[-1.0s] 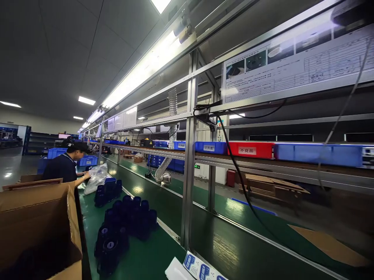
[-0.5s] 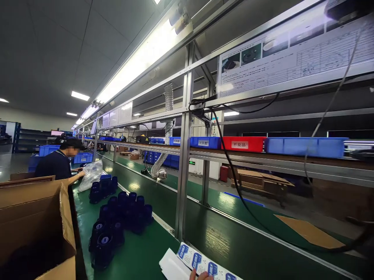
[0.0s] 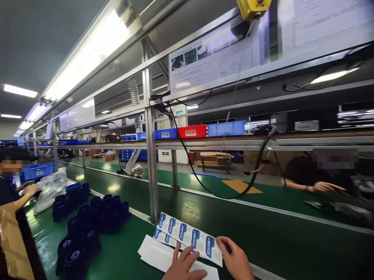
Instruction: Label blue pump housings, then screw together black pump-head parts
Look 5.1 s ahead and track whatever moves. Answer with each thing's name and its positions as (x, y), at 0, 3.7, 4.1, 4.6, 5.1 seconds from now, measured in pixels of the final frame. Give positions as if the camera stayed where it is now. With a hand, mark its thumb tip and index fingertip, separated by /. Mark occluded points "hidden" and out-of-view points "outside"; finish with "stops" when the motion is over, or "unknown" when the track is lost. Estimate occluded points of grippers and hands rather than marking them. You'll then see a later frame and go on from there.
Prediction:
strip of blue and white labels: (189, 237) outside outside outside outside
left hand: outside/(207, 272) outside outside outside outside

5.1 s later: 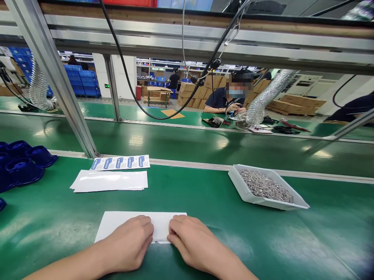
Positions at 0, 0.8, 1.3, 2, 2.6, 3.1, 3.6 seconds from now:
strip of blue and white labels: (142, 227) (153, 222) (155, 221) (156, 221) (155, 217) (155, 219) (161, 218)
left hand: (148, 236)/(148, 246) (144, 229)/(141, 236) (134, 227)/(134, 233) (127, 220)/(125, 227) (124, 218)/(128, 224) (122, 217)/(122, 224) (125, 215)/(119, 222)
right hand: (171, 234)/(174, 242) (168, 226)/(168, 237) (170, 226)/(173, 238) (172, 223)/(179, 235) (176, 218)/(179, 230) (186, 228)/(191, 238) (192, 218)/(200, 216)

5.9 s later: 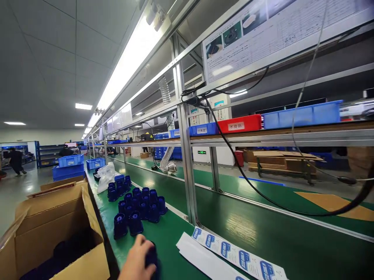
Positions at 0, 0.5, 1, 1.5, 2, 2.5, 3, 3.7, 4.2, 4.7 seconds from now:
blue pump housing: (150, 256) outside outside outside outside outside outside outside outside outside

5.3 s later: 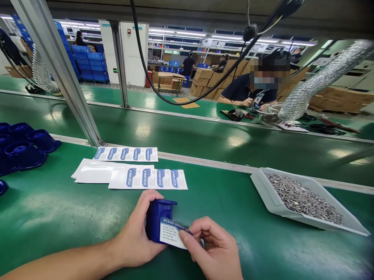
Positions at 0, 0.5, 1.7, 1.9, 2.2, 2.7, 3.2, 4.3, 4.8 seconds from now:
right hand: (182, 227)/(186, 237) (181, 227)/(187, 237) (186, 228)/(193, 242) (182, 228)/(188, 240) (181, 228)/(188, 239) (181, 227)/(187, 238) stops

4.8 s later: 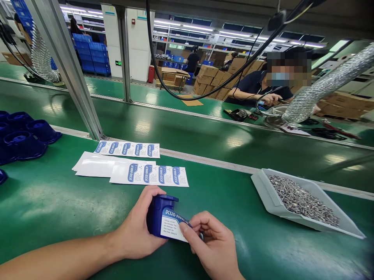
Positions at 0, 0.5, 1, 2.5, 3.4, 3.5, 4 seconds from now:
blue pump housing: (161, 216) (162, 216) (167, 219) (169, 206) (167, 212) (167, 214) (168, 218)
blue and white label sticker: (176, 226) (175, 224) (179, 229) (178, 207) (172, 213) (172, 214) (174, 218)
left hand: (171, 232)/(168, 197) (170, 231)/(167, 197) (169, 229)/(173, 202) (175, 221)/(162, 185) (159, 224)/(167, 199) (160, 225)/(167, 202) (167, 228)/(170, 209)
right hand: (182, 220)/(187, 232) (181, 218)/(186, 230) (182, 211)/(184, 191) (175, 234)/(176, 189) (167, 233)/(173, 202) (166, 232)/(173, 203) (167, 235)/(172, 205)

